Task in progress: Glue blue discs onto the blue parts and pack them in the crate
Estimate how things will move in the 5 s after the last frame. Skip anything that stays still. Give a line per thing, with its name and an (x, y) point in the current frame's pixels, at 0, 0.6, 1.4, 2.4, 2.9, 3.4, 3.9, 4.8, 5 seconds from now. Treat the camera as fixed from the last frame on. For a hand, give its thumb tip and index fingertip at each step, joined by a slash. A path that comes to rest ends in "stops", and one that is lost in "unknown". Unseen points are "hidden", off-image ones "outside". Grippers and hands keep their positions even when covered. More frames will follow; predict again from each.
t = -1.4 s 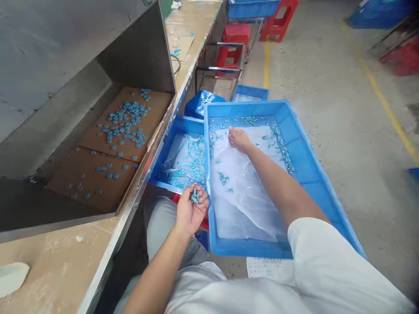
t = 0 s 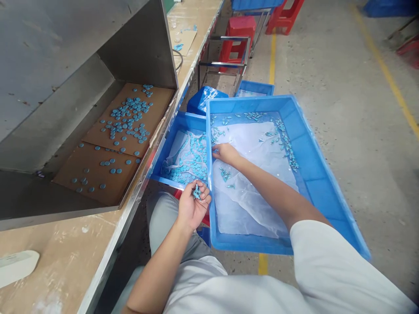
handful of small blue parts: hidden (233, 139) hidden (229, 137) (230, 137) (230, 137) (232, 130) (224, 133) (223, 135)
left hand: (199, 183)/(199, 187) (197, 182)/(197, 186) (192, 183)/(193, 187) stops
right hand: (213, 155)/(212, 152) (233, 124)/(230, 135) (211, 143)/(214, 143) (224, 126)/(222, 133) (213, 150)/(212, 143) (222, 128)/(224, 136) (220, 129)/(224, 133) (215, 138)/(221, 137) (216, 140)/(222, 137)

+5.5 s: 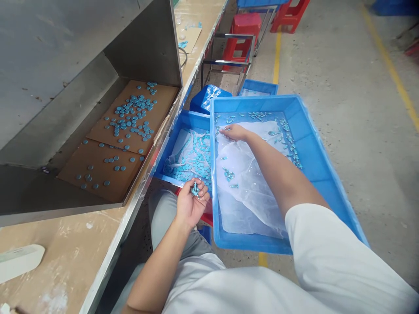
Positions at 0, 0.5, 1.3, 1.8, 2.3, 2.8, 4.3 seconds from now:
handful of small blue parts: (194, 189) (194, 189) (191, 192) (190, 194) (179, 226) outside hidden
handful of small blue parts: hidden hidden (230, 136) (248, 144) (253, 174) outside outside
left hand: (197, 180)/(197, 184) (196, 181)/(195, 184) (192, 183)/(193, 186) (193, 184)/(192, 187) (181, 214)/(182, 219) outside outside
right hand: (217, 131)/(223, 137) (216, 142)/(215, 137) (223, 133)/(223, 132) (243, 133)/(240, 132) (241, 158)/(236, 156) outside/(96, 308) outside

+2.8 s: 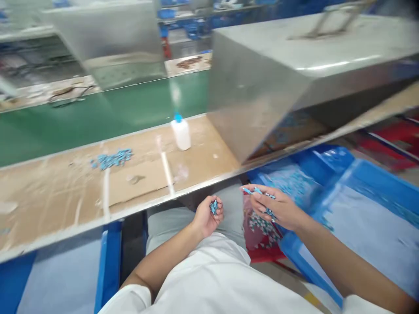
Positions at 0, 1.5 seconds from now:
handful of small blue parts: (267, 204) (122, 154)
left hand: (217, 198)/(219, 201) (64, 166)/(74, 165)
right hand: (252, 194)/(242, 190) (118, 155)/(119, 149)

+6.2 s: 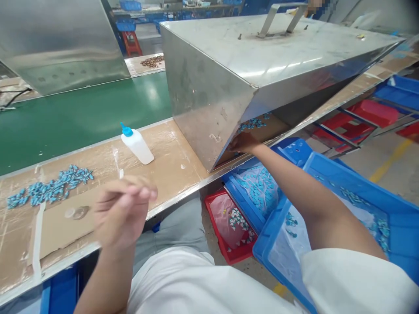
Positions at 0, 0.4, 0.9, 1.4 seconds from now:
left hand: (128, 203)/(130, 198) (180, 185)/(179, 183) stops
right hand: (228, 143)/(236, 148) (221, 146)/(223, 147) (209, 148)/(211, 136) (205, 146)/(198, 140)

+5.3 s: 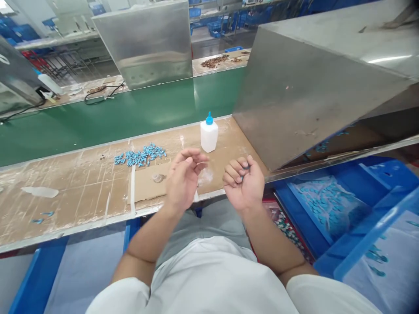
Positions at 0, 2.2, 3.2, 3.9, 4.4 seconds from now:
handful of blue discs: (243, 172) (204, 177) (136, 192) (134, 199) (133, 205)
single blue disc: hidden hidden (142, 181) (144, 186) (128, 193)
left hand: (189, 162)/(197, 158) (202, 167)/(210, 161) (137, 185)/(134, 177) (141, 187)/(149, 181) (126, 193)/(125, 190)
right hand: (246, 153)/(245, 167) (250, 178)/(251, 169) (142, 184)/(141, 179) (142, 188)/(152, 184) (163, 161)/(165, 153)

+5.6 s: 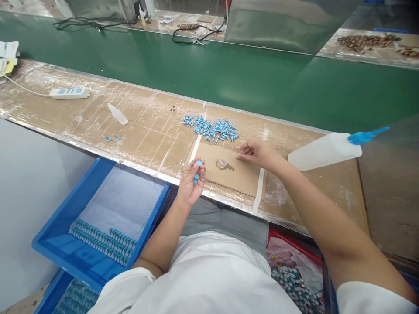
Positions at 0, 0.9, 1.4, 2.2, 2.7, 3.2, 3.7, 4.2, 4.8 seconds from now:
handful of blue discs: (196, 179) (200, 182) (199, 182) (198, 182) (203, 183) (211, 192) (214, 195) (208, 187) (209, 187)
single blue disc: (199, 163) (205, 165) (203, 165) (201, 164) (208, 165) (219, 173) (223, 177) stops
single slender blue part: (242, 154) (232, 157) (225, 160) (227, 158) (234, 156) (241, 168) (241, 174) (236, 176) (234, 177)
left hand: (198, 165)/(197, 158) (202, 169)/(201, 160) (201, 170)/(201, 161) (199, 167)/(200, 160) (205, 168)/(206, 160) (217, 176)/(217, 168) (220, 178)/(222, 174) (225, 181)/(220, 172) (226, 181)/(220, 174)
right hand: (238, 156)/(239, 153) (235, 160)/(234, 156) (228, 164)/(224, 162) (228, 161)/(227, 157) (235, 157)/(237, 152) (243, 169)/(240, 163) (242, 177)/(246, 168) (236, 181)/(241, 172) (232, 184)/(238, 174)

